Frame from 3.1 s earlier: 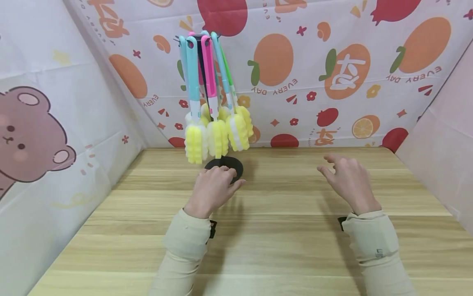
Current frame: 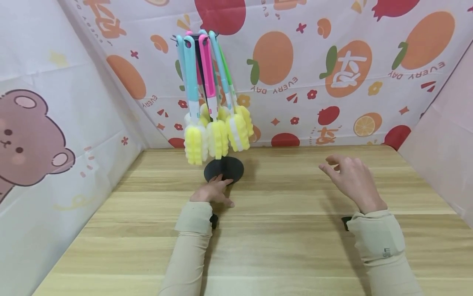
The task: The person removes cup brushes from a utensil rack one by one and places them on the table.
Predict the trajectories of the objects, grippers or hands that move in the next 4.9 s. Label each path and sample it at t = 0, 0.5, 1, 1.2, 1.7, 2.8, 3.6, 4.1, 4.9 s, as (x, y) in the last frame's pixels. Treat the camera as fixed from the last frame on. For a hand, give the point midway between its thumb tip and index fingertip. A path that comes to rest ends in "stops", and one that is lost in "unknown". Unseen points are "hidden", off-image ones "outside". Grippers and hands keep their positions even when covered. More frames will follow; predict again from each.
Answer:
right hand: (312, 163) (309, 165) (304, 164) (301, 161) (296, 151) (271, 145) (256, 148) (260, 134) (246, 135)

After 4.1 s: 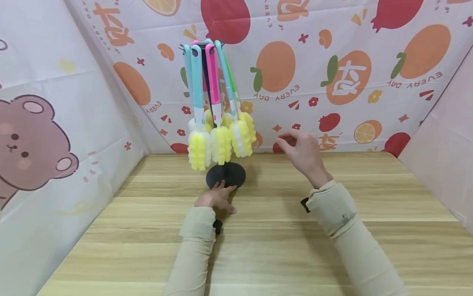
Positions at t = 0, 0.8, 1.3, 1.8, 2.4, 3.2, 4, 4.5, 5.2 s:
right hand: (264, 139) (250, 141) (245, 134) (242, 130) (236, 126) (227, 120) (224, 115) (221, 112) (217, 122)

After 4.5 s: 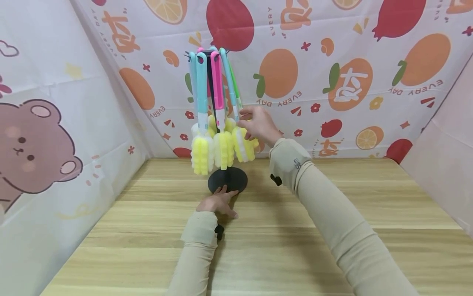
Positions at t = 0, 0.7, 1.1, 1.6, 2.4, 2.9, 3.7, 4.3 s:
light blue handled sponge cup brush: (236, 113) (233, 113) (233, 113) (237, 112) (238, 111) (244, 111) (257, 114) (265, 127)
right hand: (224, 117) (221, 127) (221, 127) (225, 126) (227, 123) (231, 124) (240, 131) (248, 141)

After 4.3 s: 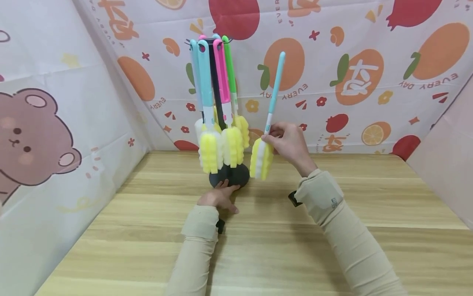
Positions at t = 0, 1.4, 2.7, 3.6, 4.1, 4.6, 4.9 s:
light blue handled sponge cup brush: (269, 122) (266, 148) (261, 166) (258, 173) (256, 178) (255, 182) (252, 183)
right hand: (251, 136) (252, 156) (248, 173) (246, 179) (244, 183) (242, 187) (240, 188)

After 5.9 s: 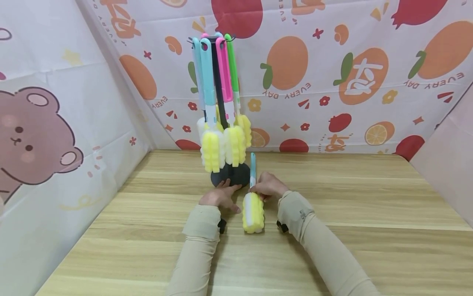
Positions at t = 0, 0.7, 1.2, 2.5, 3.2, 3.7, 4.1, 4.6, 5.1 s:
right hand: (241, 193) (241, 195) (240, 195) (243, 189) (243, 184) (241, 171) (240, 163) (239, 146) (238, 135)

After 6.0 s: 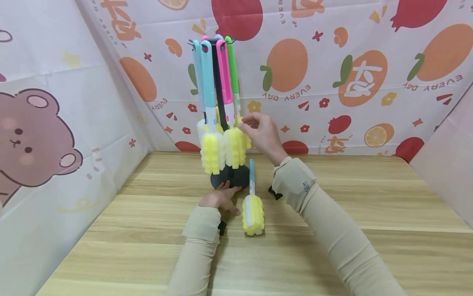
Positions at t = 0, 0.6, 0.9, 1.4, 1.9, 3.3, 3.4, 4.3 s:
pink handled sponge cup brush: (229, 107) (229, 107) (228, 107) (229, 107) (233, 105) (258, 125) (258, 126) (263, 137)
right hand: (227, 121) (218, 118) (216, 119) (217, 120) (221, 117) (242, 136) (243, 137) (250, 144)

